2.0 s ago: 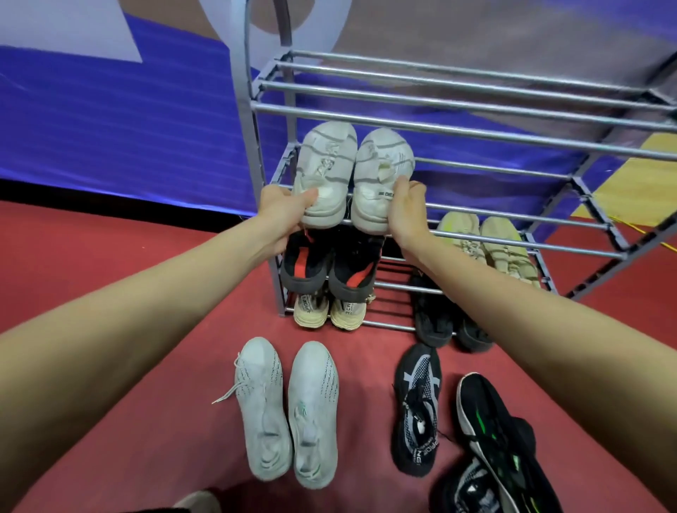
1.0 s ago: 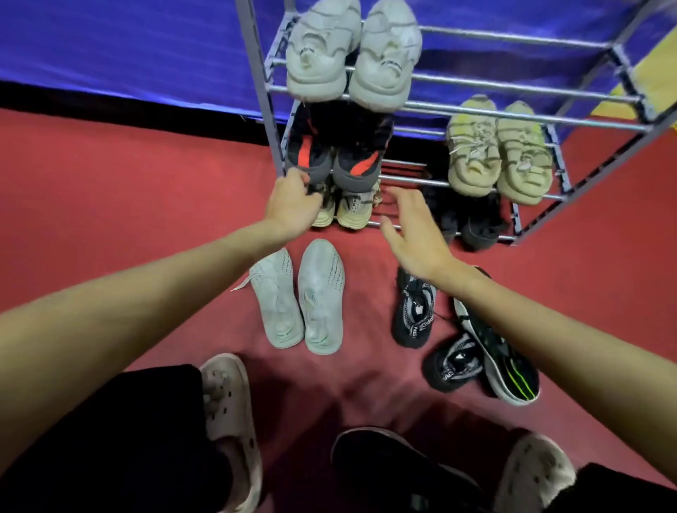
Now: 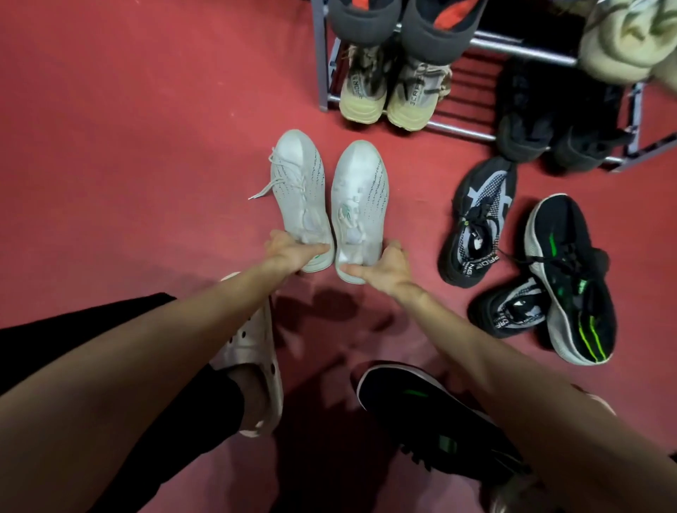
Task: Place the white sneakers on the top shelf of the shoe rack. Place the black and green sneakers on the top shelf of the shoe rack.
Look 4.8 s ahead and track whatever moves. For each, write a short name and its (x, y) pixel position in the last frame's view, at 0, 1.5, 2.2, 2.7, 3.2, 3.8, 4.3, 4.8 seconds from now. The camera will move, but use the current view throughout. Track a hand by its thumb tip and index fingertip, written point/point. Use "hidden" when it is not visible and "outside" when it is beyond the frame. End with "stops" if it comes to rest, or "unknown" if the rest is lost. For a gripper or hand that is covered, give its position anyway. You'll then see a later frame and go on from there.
white sneaker with green tab: (300, 197) outside outside outside outside outside hidden hidden
white sneaker with green tab: (360, 207) outside outside outside outside outside hidden hidden
left hand: (332, 246)/(292, 243) (665, 207)/(628, 177) outside outside outside outside (485, 201)/(508, 209) (394, 391)/(379, 368)
right hand: (337, 271)/(378, 252) outside outside outside outside outside (552, 262)/(565, 248) (463, 416)/(465, 384)

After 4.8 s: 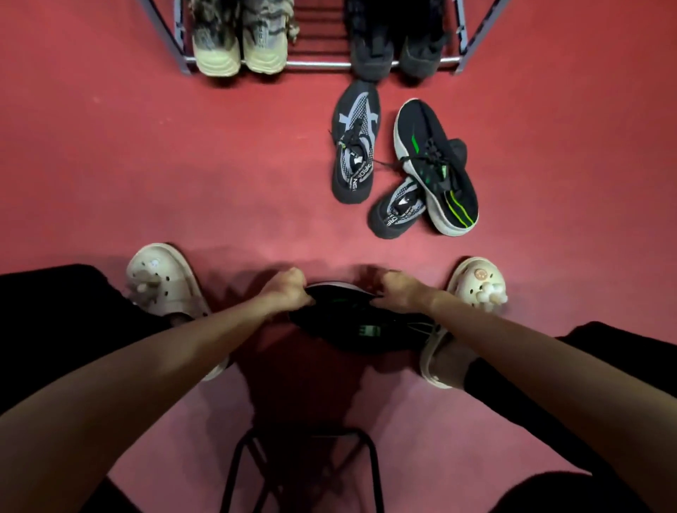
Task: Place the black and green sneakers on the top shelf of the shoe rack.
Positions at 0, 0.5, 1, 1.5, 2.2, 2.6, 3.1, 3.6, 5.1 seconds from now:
black and green sneaker: (436, 166) (436, 166) (436, 166) (436, 166) (440, 167) (429, 159) (359, 30) hidden hidden
black and green sneaker: (360, 316) (366, 301) (391, 208) (505, 152) (517, 165) (529, 166) (586, 17) hidden hidden
left hand: (316, 302)/(303, 290) (316, 267)/(309, 273) (355, 114)/(351, 125) (424, 141)/(426, 150) (462, 214)/(452, 218) (430, 175)/(434, 180) (314, 75)/(336, 108) unknown
right hand: (372, 301)/(373, 278) (379, 293)/(379, 279) (409, 212)/(431, 221) (546, 157)/(536, 184) (550, 175)/(542, 201) (551, 178)/(548, 205) (648, 23)/(608, 43) unknown

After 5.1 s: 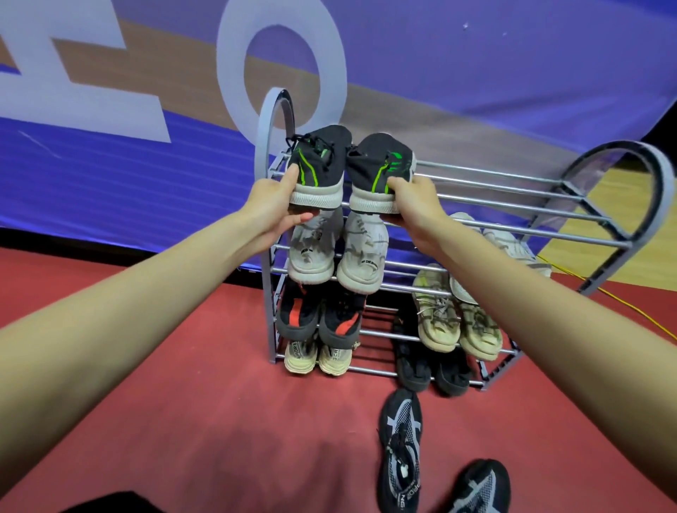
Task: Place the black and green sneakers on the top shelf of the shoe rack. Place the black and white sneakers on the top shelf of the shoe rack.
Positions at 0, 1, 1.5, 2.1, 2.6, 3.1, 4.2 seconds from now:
black and white patterned sneaker: (400, 450) (400, 450) (401, 445) (407, 448) (415, 457) (498, 352) (512, 188)
black and white patterned sneaker: (478, 491) (478, 491) outside outside outside outside (655, 212)
left hand: (297, 168)/(308, 189) (386, 430)/(384, 418) (404, 488)/(382, 485) (411, 504)/(404, 504) (417, 482)/(417, 482) (492, 416)/(496, 428) (526, 205)/(519, 199)
right hand: (387, 184)/(382, 181) (465, 473)/(471, 454) outside outside outside outside (617, 214)/(616, 216)

